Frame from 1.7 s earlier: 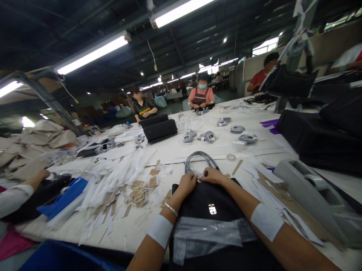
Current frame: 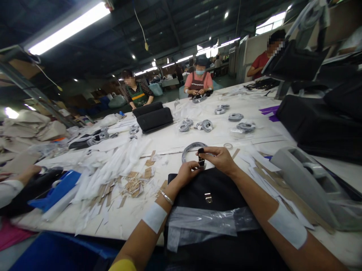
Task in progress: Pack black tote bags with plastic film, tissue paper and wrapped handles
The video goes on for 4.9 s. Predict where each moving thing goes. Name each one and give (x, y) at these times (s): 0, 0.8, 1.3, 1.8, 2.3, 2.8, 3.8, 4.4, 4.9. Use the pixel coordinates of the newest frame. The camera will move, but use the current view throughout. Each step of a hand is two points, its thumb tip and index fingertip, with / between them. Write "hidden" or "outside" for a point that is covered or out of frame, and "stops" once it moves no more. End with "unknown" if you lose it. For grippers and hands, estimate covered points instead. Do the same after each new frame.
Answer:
black tote bag: (210, 215) (212, 225) stops
clear plastic film band: (209, 223) (209, 223) (209, 223) (209, 223) (216, 224) (213, 206) (209, 211) (203, 215) (202, 218)
left hand: (203, 168)/(205, 168) (200, 196)/(207, 193) (202, 201)/(208, 199) (203, 199)/(207, 199) (212, 236)/(206, 223) (207, 205)/(206, 195) (181, 236)/(182, 221) (166, 229)/(168, 209) (170, 225)/(169, 201)
right hand: (200, 154)/(197, 152) (212, 208)/(203, 207) (215, 214)/(206, 214) (221, 209)/(209, 210) (224, 226)/(224, 225) (216, 201)/(216, 200) (221, 210)/(207, 198) (177, 207)/(172, 196) (170, 207)/(165, 197)

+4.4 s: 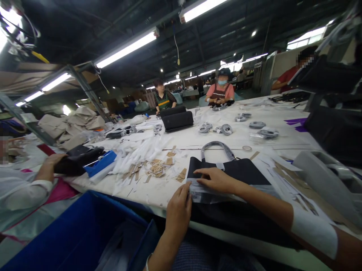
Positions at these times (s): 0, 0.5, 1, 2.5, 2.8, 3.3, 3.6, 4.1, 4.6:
clear plastic film band: (219, 193) (218, 195) (214, 190) (230, 191) (231, 189) (229, 189) (225, 188) (226, 191) (227, 187)
left hand: (188, 195)/(191, 181) (190, 195)/(192, 176) (186, 187)/(184, 166) (194, 188)/(198, 182) (191, 183)/(195, 182) (193, 193)/(198, 187) (203, 191)/(207, 182) (209, 199)/(214, 185) (213, 181)/(215, 177)
right hand: (198, 181)/(193, 174) (193, 179)/(187, 175) (193, 180)/(186, 172) (214, 194)/(200, 185) (205, 202)/(199, 189) (218, 203)/(208, 196) (250, 209)/(237, 189) (250, 212)/(237, 191) (206, 157)/(202, 151)

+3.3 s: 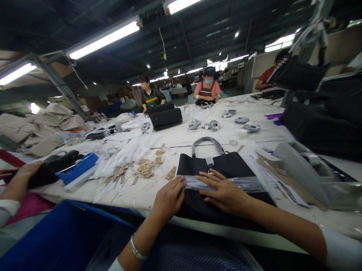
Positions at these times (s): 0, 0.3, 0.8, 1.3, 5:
left hand: (183, 191)/(188, 184) (193, 188)/(196, 179) (199, 195)/(204, 181) (203, 177)/(204, 172) unknown
right hand: (208, 198)/(198, 192) (238, 201)/(226, 183) (238, 203)/(226, 184) (195, 153)/(190, 146) (267, 175)/(263, 171)

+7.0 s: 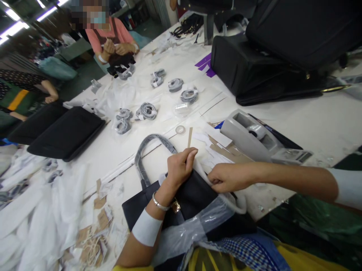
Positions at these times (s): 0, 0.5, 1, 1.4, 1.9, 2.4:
white foam strip: (216, 188) (223, 191) (221, 189) (216, 182) (218, 185) (221, 189)
left hand: (193, 152)/(196, 151) (196, 157)/(197, 156) (197, 154)/(200, 155) (194, 154)/(198, 154) (203, 164)/(206, 162) (206, 173)/(205, 174)
right hand: (214, 188)/(221, 189) (239, 206)/(234, 208) (230, 213)/(231, 218) (227, 200)/(230, 209) (240, 201)/(223, 202) (236, 198)/(231, 187)

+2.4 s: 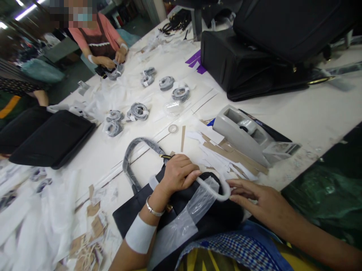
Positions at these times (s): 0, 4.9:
black tote bag: (180, 220) (182, 200)
left hand: (199, 172)/(198, 173) (202, 249)/(185, 220)

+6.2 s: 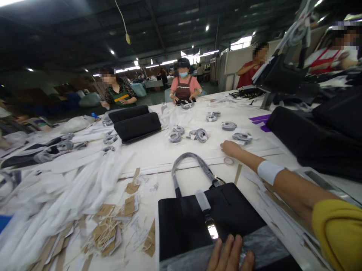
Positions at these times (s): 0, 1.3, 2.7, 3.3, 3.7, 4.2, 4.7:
black tote bag: (218, 241) (193, 198) (194, 178) (199, 193) (217, 241) (218, 256) (219, 259)
coiled plastic-wrapped strap: (201, 135) (201, 135) (202, 135) (211, 130) (198, 162) (201, 169) (213, 170)
right hand: (223, 150)/(222, 147) (193, 157)/(186, 154) (211, 137)/(203, 136) (209, 127)/(211, 135) (195, 152)/(193, 158) (197, 165)/(192, 165) (207, 164)/(201, 166)

